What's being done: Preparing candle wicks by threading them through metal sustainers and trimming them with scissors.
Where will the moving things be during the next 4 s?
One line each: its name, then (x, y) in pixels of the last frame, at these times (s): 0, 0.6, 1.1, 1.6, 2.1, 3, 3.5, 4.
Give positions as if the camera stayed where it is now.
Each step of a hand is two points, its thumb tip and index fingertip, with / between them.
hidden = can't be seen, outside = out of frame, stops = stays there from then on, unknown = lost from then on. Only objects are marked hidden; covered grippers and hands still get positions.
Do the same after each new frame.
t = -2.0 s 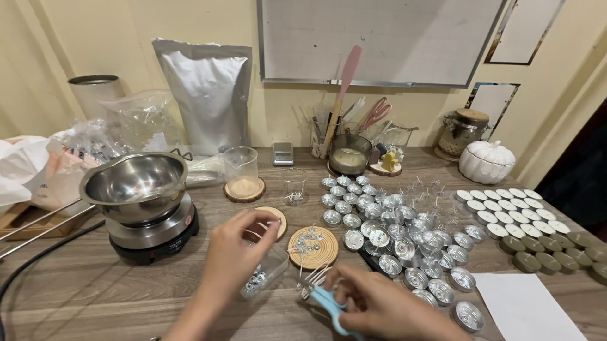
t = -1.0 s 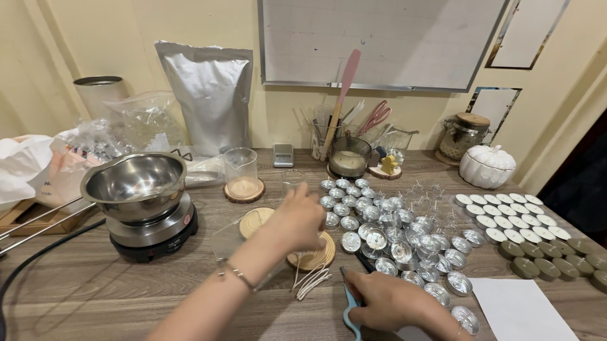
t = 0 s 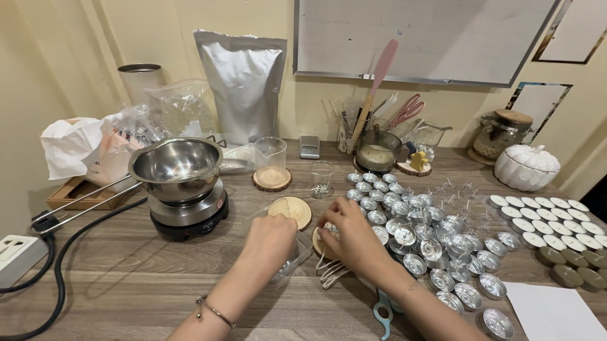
bundle of white wick string: (332, 272) (332, 261) (329, 259) (327, 260) (327, 258) (326, 259) (313, 266) (278, 282)
small metal wick sustainer: hidden (324, 215) (321, 223) (318, 225) (321, 224) (321, 227) (310, 227) (257, 239)
left hand: (286, 235)/(285, 236) (315, 229)/(319, 224) (316, 235)/(314, 215) (314, 230)/(310, 218) (314, 227)/(320, 219) (318, 231)/(320, 225) (302, 232)/(301, 227) (248, 249)/(248, 241)
right hand: (321, 236)/(322, 229) (332, 220)/(324, 214) (328, 227)/(328, 224) (324, 230)/(326, 225) (325, 229)/(324, 226) (325, 232)/(325, 228) (322, 230)/(320, 228) (271, 243)/(267, 240)

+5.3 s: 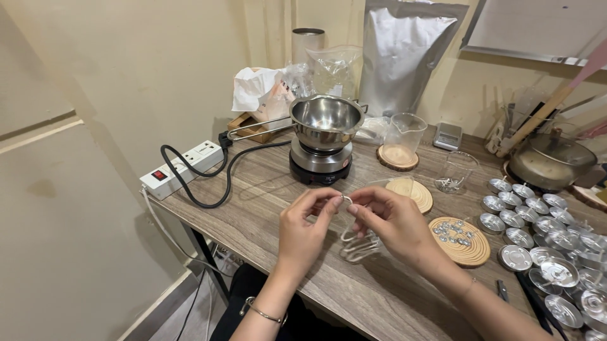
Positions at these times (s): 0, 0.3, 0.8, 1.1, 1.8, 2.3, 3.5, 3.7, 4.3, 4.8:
light blue scissors: (504, 296) (504, 296) (504, 296) (504, 296) (504, 296) (504, 296) (474, 276) (405, 287) (325, 245) (332, 239)
bundle of white wick string: (358, 245) (363, 243) (369, 242) (369, 243) (371, 244) (345, 232) (344, 234) (343, 233) (333, 226) (332, 224)
small metal wick sustainer: (343, 196) (342, 199) (346, 203) (346, 205) (347, 204) (336, 200) (338, 204) (337, 202) (333, 202) (332, 202)
left hand: (339, 200)/(339, 196) (339, 204)/(338, 198) (342, 211)/(341, 205) (342, 211)/(340, 205) (343, 208)/(344, 204) (332, 205)/(334, 198) (333, 207)/(337, 204) (331, 206)/(336, 203) (327, 206)/(330, 202) (326, 206)/(329, 204)
right hand: (353, 209)/(350, 203) (356, 207)/(349, 202) (353, 207)/(348, 205) (351, 209)/(348, 206) (354, 206)/(350, 205) (494, 297)/(504, 294) (492, 293)/(489, 262) (420, 283)/(407, 262) (360, 237)/(333, 246) (359, 236)/(333, 244)

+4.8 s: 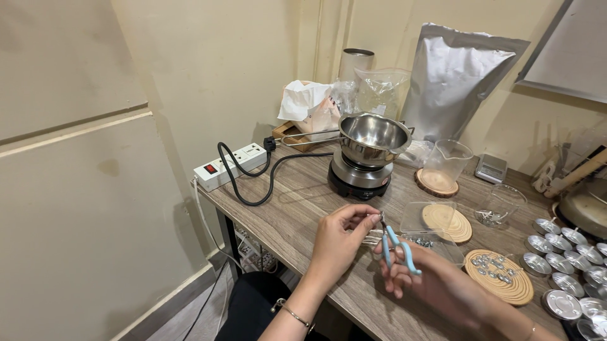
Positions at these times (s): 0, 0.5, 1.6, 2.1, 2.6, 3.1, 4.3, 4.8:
light blue scissors: (394, 245) (397, 250) (422, 311) (432, 313) (443, 312) stops
bundle of white wick string: (374, 237) (378, 236) (372, 227) (372, 227) (380, 231) (391, 243) (383, 244) (379, 242)
small metal wick sustainer: hidden hidden hidden hidden hidden hidden (391, 211) (379, 205)
left hand: (375, 217)/(377, 215) (376, 219)/(376, 217) (489, 277)/(494, 270) (471, 253)/(475, 236) (375, 214)/(360, 210) (383, 223)/(380, 225) (386, 214)/(388, 206) (355, 202)/(360, 197)
right hand: (405, 250)/(376, 255) (400, 259)/(379, 251) (436, 338)/(429, 307) (441, 335)/(440, 315) (446, 262)/(447, 254) (441, 247)/(442, 244) (402, 212)/(390, 212) (394, 223)/(375, 212)

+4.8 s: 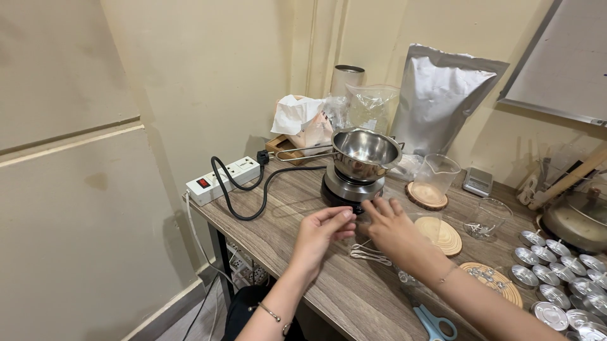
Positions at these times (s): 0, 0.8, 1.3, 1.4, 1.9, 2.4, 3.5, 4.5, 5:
bundle of white wick string: (370, 253) (348, 238) (346, 228) (351, 249) (379, 256) (380, 265) (394, 266) (393, 277) (380, 270)
small metal wick sustainer: (370, 216) (351, 206) (343, 203) (343, 203) (347, 209) (351, 211) (353, 214) (352, 214) (349, 210)
left hand: (347, 213)/(352, 209) (342, 208)/(350, 204) (336, 208)/(344, 201) (337, 209)/(344, 202) (343, 211)/(349, 204) (349, 218)/(351, 206) (353, 223)/(355, 213) (352, 221)/(354, 210) (345, 215)/(346, 208)
right hand: (385, 235)/(366, 223) (364, 220)/(350, 215) (366, 204)/(356, 202) (359, 212)/(349, 201) (355, 216)/(356, 208) (356, 213)/(357, 208) (358, 218)/(356, 222) (358, 215)/(359, 216) (354, 213)/(354, 209)

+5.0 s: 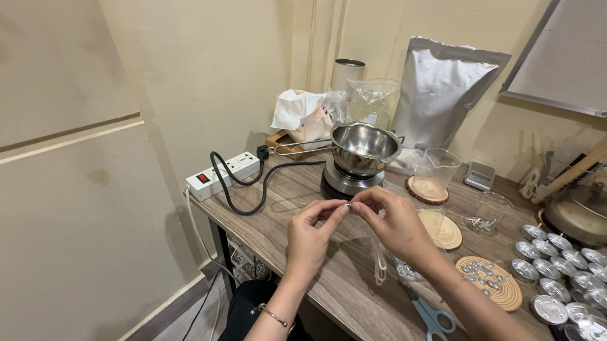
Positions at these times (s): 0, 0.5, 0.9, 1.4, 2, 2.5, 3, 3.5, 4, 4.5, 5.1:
light blue scissors: (429, 314) (429, 314) (429, 314) (429, 314) (429, 314) (429, 314) (429, 314) (422, 311) (401, 287) (367, 247) (366, 245)
bundle of white wick string: (380, 264) (368, 268) (365, 279) (368, 275) (363, 262) (371, 255) (381, 258) (370, 256) (370, 253) (367, 234) (366, 232)
left hand: (345, 210)/(346, 203) (337, 212)/(342, 209) (342, 216)/(345, 213) (346, 214)/(349, 213) (342, 211)/(346, 204) (346, 217)/(348, 207) (350, 220)/(352, 216) (349, 218)/(350, 215) (348, 215)/(349, 211) stops
right hand: (354, 208)/(354, 204) (348, 218)/(346, 204) (346, 221)/(347, 207) (345, 220)/(351, 208) (353, 213)/(352, 203) (359, 219)/(356, 202) (377, 231)/(382, 219) (439, 329)/(430, 306) (415, 313)/(405, 282) (372, 252)/(355, 249) (368, 252)/(351, 246)

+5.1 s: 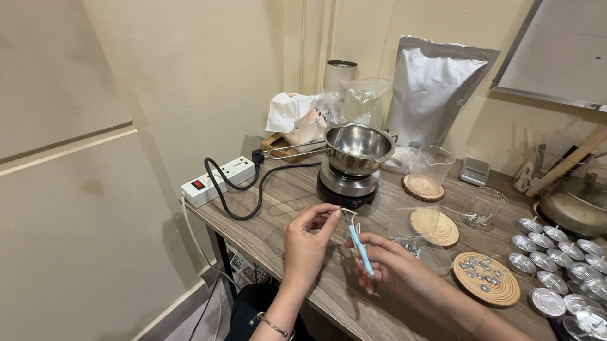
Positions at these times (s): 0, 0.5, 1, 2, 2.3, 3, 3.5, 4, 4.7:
light blue scissors: (358, 246) (356, 244) (355, 239) (362, 242) (358, 253) (364, 312) (369, 330) (363, 304) (366, 299)
left hand: (339, 214)/(339, 210) (336, 213)/(336, 209) (337, 214)/(338, 211) (339, 219)/(340, 217) (340, 219)/(339, 217) (445, 263)/(447, 253) (475, 272)/(482, 267) (405, 243)/(409, 241) (334, 233)/(330, 230)
right hand: (363, 252)/(347, 246) (362, 247)/(349, 244) (364, 244)/(347, 245) (368, 244)/(344, 244) (361, 258)/(344, 248) (370, 325)/(376, 305) (364, 319)/(359, 280) (368, 315)/(366, 290) (425, 261)/(428, 260)

